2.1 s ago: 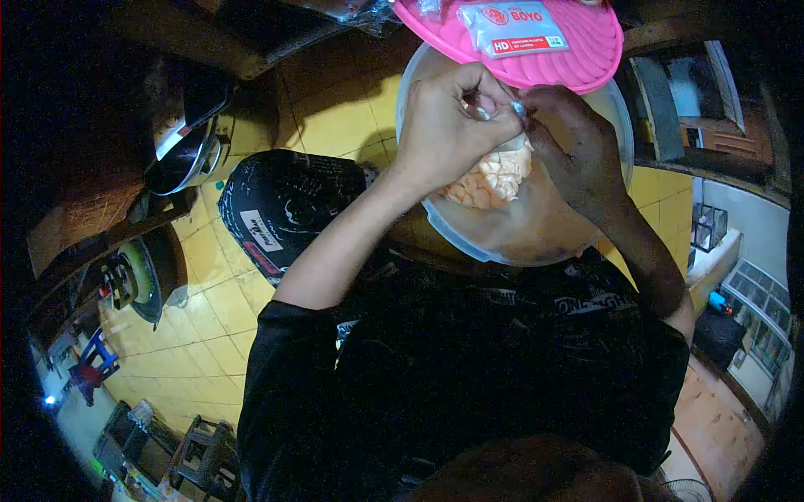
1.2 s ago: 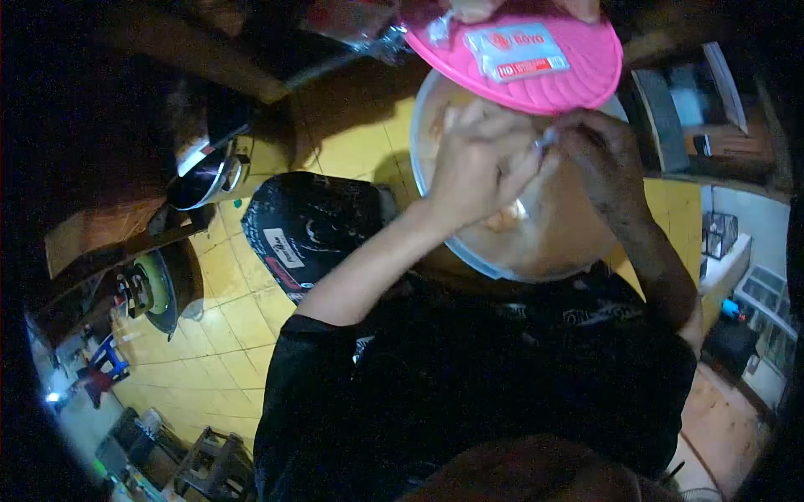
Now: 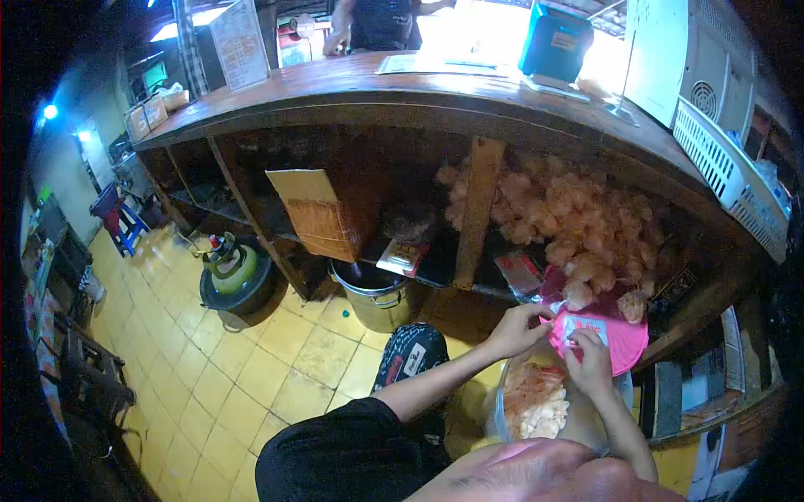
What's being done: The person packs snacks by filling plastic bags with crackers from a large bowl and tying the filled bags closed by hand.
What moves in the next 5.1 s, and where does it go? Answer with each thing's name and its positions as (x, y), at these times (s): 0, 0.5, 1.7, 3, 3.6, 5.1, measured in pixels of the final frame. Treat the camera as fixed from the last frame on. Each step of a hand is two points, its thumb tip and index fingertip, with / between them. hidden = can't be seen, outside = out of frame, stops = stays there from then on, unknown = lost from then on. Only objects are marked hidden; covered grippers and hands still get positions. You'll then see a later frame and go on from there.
clear plastic cracker bag: hidden hidden hidden (618, 325) (575, 359) (561, 373)
left hand: (549, 323)/(551, 313) (545, 335)/(547, 325) (576, 346)/(595, 333) (574, 324)/(583, 315) (569, 352)/(573, 340) (555, 358)/(561, 357)
right hand: (569, 345)/(573, 333) (575, 329)/(577, 324) (599, 321)/(597, 317) (661, 331)/(663, 332) (589, 350)/(597, 340) (511, 425)/(507, 414)

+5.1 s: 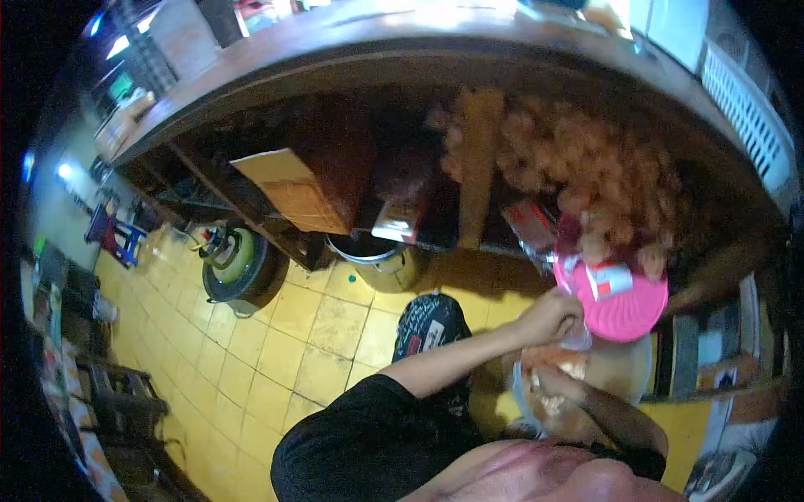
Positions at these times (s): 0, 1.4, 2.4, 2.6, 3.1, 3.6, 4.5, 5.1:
clear plastic cracker bag: (575, 334) (573, 351) (564, 354) (561, 353) (554, 337) (562, 328) (563, 364) (567, 342)
handful of crackers: hidden hidden hidden hidden hidden (542, 396) (581, 349) hidden
left hand: (568, 317)/(574, 316) (574, 349)/(591, 326) (568, 353)/(576, 345) (560, 346)/(573, 341) (560, 315)/(567, 313) (564, 314)/(572, 311) (577, 357)/(591, 341) (564, 324)/(575, 317)
right hand: (529, 382)/(524, 370) (577, 338)/(579, 330) (564, 357)/(562, 352) (565, 353)/(574, 360) (518, 394)/(520, 394) (539, 402)/(535, 392) (586, 351)/(591, 334) (577, 349)/(580, 338)

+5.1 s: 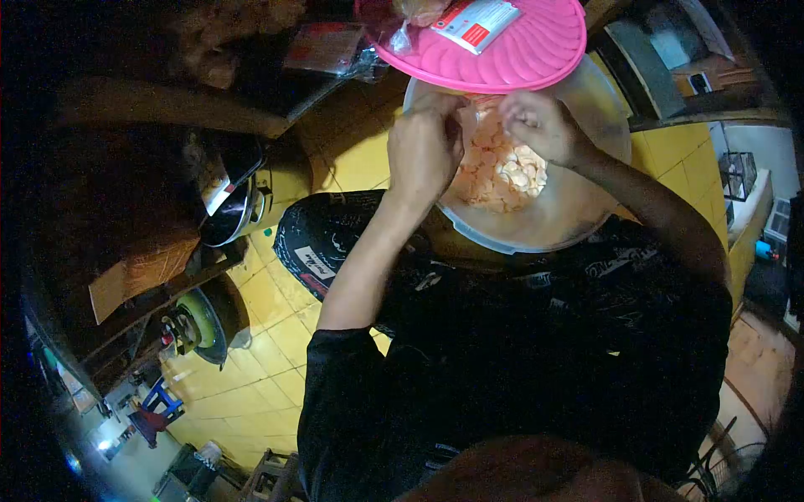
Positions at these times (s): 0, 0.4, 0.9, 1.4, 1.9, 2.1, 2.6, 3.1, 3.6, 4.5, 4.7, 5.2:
clear plastic cracker bag: (477, 136) (463, 128) (456, 124) (464, 132) (486, 164) (481, 164) (493, 155) (497, 154) (500, 161) (475, 135) (471, 138) (453, 129)
handful of crackers: hidden hidden (487, 201) (507, 160) (498, 133) (499, 141) hidden hidden hidden hidden hidden hidden
left hand: (454, 116)/(461, 98) (442, 111)/(450, 97) (435, 104)/(440, 93) (454, 121)/(455, 96) (493, 133)/(488, 112) (480, 134)/(484, 111) (485, 142)/(496, 129) (494, 137)/(502, 129) (498, 143)/(497, 141) (452, 142)/(452, 125) (449, 146)/(451, 118) (444, 145)/(438, 103)
right hand: (503, 129)/(497, 112) (496, 193)/(491, 159) (492, 211)/(482, 201) (507, 160)/(486, 139) (512, 141)/(494, 112) (513, 141)/(496, 117) (504, 156)/(498, 110) (512, 157)/(496, 132) (508, 159)/(494, 127) (513, 194)/(504, 165) (513, 197)/(503, 169) (514, 180)/(486, 150)

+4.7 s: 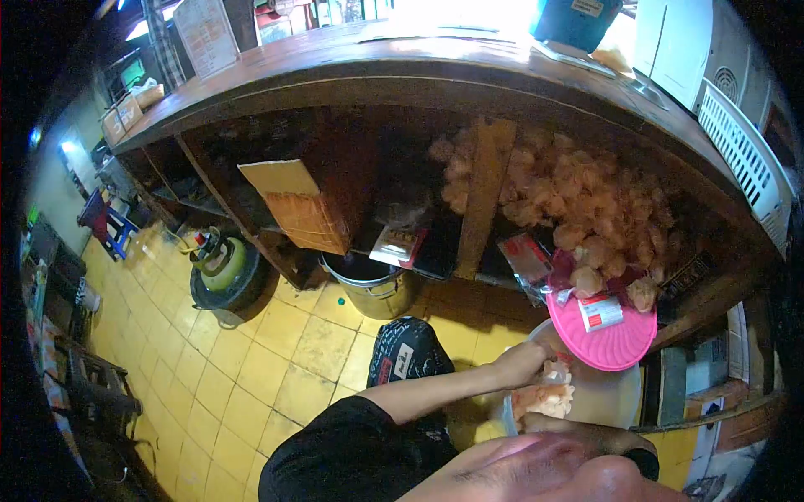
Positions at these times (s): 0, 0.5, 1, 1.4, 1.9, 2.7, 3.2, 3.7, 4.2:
clear plastic cracker bag: (555, 371) (552, 361) (554, 392) (559, 393) (569, 397) (557, 407) (574, 379) (574, 386) (575, 390)
left hand: (542, 368)/(554, 355) (541, 365)/(556, 343) (555, 389)/(573, 370) (558, 380)/(574, 368) (578, 372)/(588, 354) (578, 400)/(581, 394) (574, 396)/(583, 379) (562, 398)/(584, 363) (564, 402)/(588, 360)
right hand: (527, 428)/(532, 409) (558, 407)/(551, 384) (575, 386)/(573, 388) (577, 382)/(581, 375) (575, 385)/(579, 368) (589, 371)/(588, 368) (621, 357)/(610, 355) (579, 388)/(582, 381) (580, 391)/(582, 381)

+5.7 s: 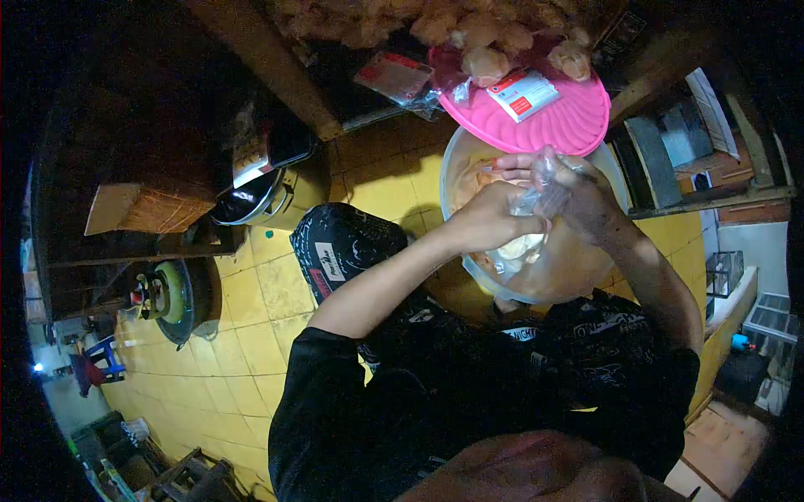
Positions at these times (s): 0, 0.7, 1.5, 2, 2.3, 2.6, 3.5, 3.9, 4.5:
clear plastic cracker bag: (524, 232) (560, 155) (462, 123) (451, 108) (485, 157) (521, 220) (514, 178) (518, 187) (543, 200)
left hand: (545, 231)/(541, 217) (543, 201)/(530, 190) (501, 141)/(501, 154) (472, 124)/(490, 137) (507, 161)/(500, 189) (507, 174)/(510, 163) (513, 170)/(506, 154) (504, 153)/(502, 137) (525, 171)/(522, 156)
right hand: (544, 144)/(504, 158) (573, 129)/(561, 149) (541, 123)/(529, 156) (533, 119)/(527, 131) (515, 172)/(510, 160) (521, 159)/(520, 154) (518, 152)/(518, 138) (519, 147)/(515, 133) (533, 158)/(543, 155)

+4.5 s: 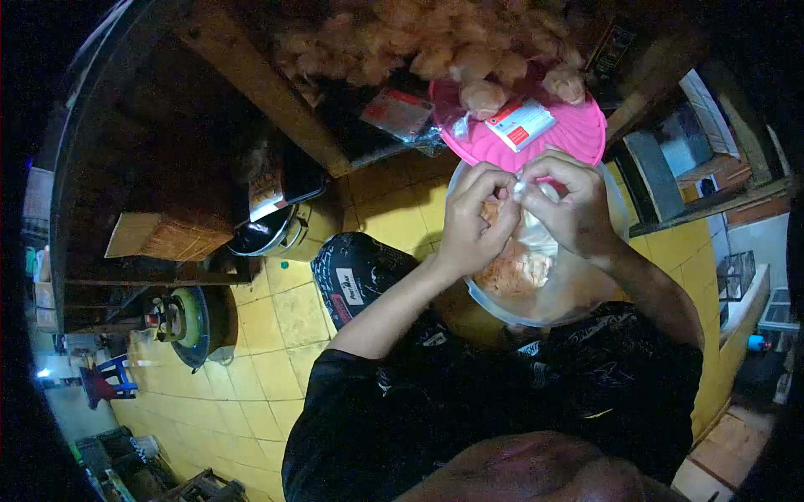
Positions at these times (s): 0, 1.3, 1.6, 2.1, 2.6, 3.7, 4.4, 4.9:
clear plastic cracker bag: (535, 223) (514, 228) (510, 209) (530, 219) (512, 274) hidden hidden hidden
red-labelled pack of plastic bags: (521, 124) (521, 124) (521, 124) (521, 124) (521, 124) (543, 148) (542, 141) (563, 139)
left hand: (517, 198)/(514, 185) (508, 203)/(501, 194) (505, 192)/(500, 180) (522, 202)/(528, 185) (517, 227)/(518, 222) (534, 157)/(537, 149) (532, 167)/(541, 151) (542, 163)/(544, 155)
right hand: (524, 186)/(532, 182) (526, 202)/(523, 190) (528, 195)/(525, 179) (540, 195)/(538, 199) (562, 196)/(553, 191) (564, 164)/(565, 149) (563, 167)/(555, 150) (563, 166)/(562, 151)

